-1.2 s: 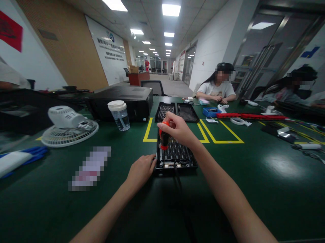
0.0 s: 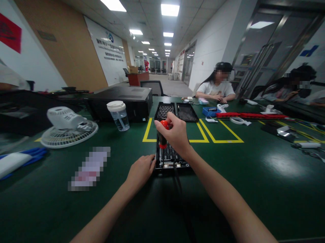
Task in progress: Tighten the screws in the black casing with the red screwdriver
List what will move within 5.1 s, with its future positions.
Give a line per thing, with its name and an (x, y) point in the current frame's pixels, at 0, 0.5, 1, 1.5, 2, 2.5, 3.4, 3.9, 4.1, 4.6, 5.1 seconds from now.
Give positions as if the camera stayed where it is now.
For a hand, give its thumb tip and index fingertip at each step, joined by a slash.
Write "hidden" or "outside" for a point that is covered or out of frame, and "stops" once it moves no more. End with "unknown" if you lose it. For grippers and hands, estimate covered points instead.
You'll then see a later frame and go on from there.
right hand: (157, 121)/(169, 127) (155, 124)/(159, 127) (155, 127)/(151, 129) (164, 119)/(157, 130) (164, 122)/(158, 132) (161, 123)/(155, 134) (161, 123)/(157, 129) (160, 125)/(160, 128) (160, 125)/(161, 128) (159, 128)/(162, 128) (157, 128)/(164, 128)

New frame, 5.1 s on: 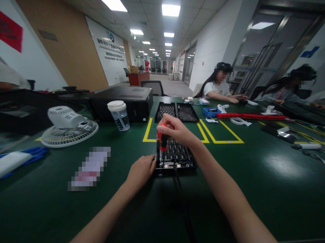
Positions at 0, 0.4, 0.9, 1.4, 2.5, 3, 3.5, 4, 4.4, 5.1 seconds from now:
right hand: (158, 128)/(164, 129) (156, 128)/(165, 130) (156, 126)/(166, 129) (155, 123)/(168, 128) (157, 124)/(161, 126) (157, 121)/(156, 124) (167, 117)/(162, 126) (169, 120)/(163, 126) (167, 121)/(161, 126) (166, 122)/(161, 127)

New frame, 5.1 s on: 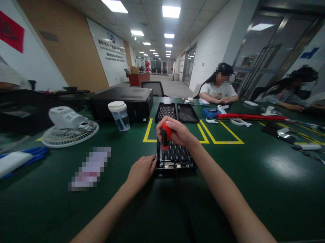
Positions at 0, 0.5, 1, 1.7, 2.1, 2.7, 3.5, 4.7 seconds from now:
right hand: (167, 123)/(162, 127) (167, 123)/(163, 126) (165, 126)/(164, 128) (165, 127)/(166, 127) (163, 127)/(167, 128) (160, 126)/(167, 127) (162, 119)/(172, 126) (164, 119)/(173, 127)

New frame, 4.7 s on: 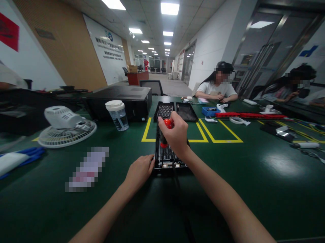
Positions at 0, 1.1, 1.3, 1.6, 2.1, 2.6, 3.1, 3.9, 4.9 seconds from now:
red and black screwdriver: (165, 140) (164, 139) (164, 140) (166, 141) (164, 142) (161, 143) (159, 143) (157, 144) (157, 143)
right hand: (161, 118)/(170, 126) (165, 118)/(158, 123) (166, 120)/(158, 123) (168, 120)/(166, 130) (166, 124)/(161, 129) (158, 127)/(155, 133) (157, 125)/(154, 132) (151, 129)/(150, 136) (150, 126)/(150, 132)

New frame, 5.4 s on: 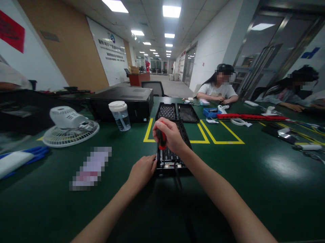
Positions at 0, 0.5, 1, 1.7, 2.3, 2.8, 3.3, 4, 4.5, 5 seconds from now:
red and black screwdriver: (162, 142) (163, 140) (165, 141) (167, 141) stops
right hand: (156, 123)/(156, 130) (157, 121)/(157, 129) (160, 121)/(161, 130) (164, 119)/(168, 130) (164, 120)/(163, 128) (162, 121)/(157, 118) (169, 119)/(168, 127) (172, 121)/(167, 127) stops

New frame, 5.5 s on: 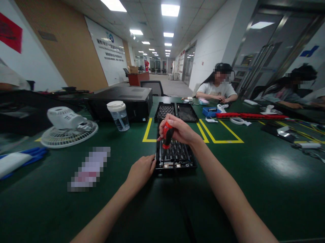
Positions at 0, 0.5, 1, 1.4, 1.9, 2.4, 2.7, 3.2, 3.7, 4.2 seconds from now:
right hand: (168, 122)/(167, 125) (167, 121)/(169, 125) (165, 122)/(170, 125) (162, 123)/(170, 126) (163, 121)/(172, 126) (165, 119)/(175, 125) (164, 119)/(176, 125) (163, 118)/(176, 126) (161, 120)/(166, 128) (166, 122)/(158, 129)

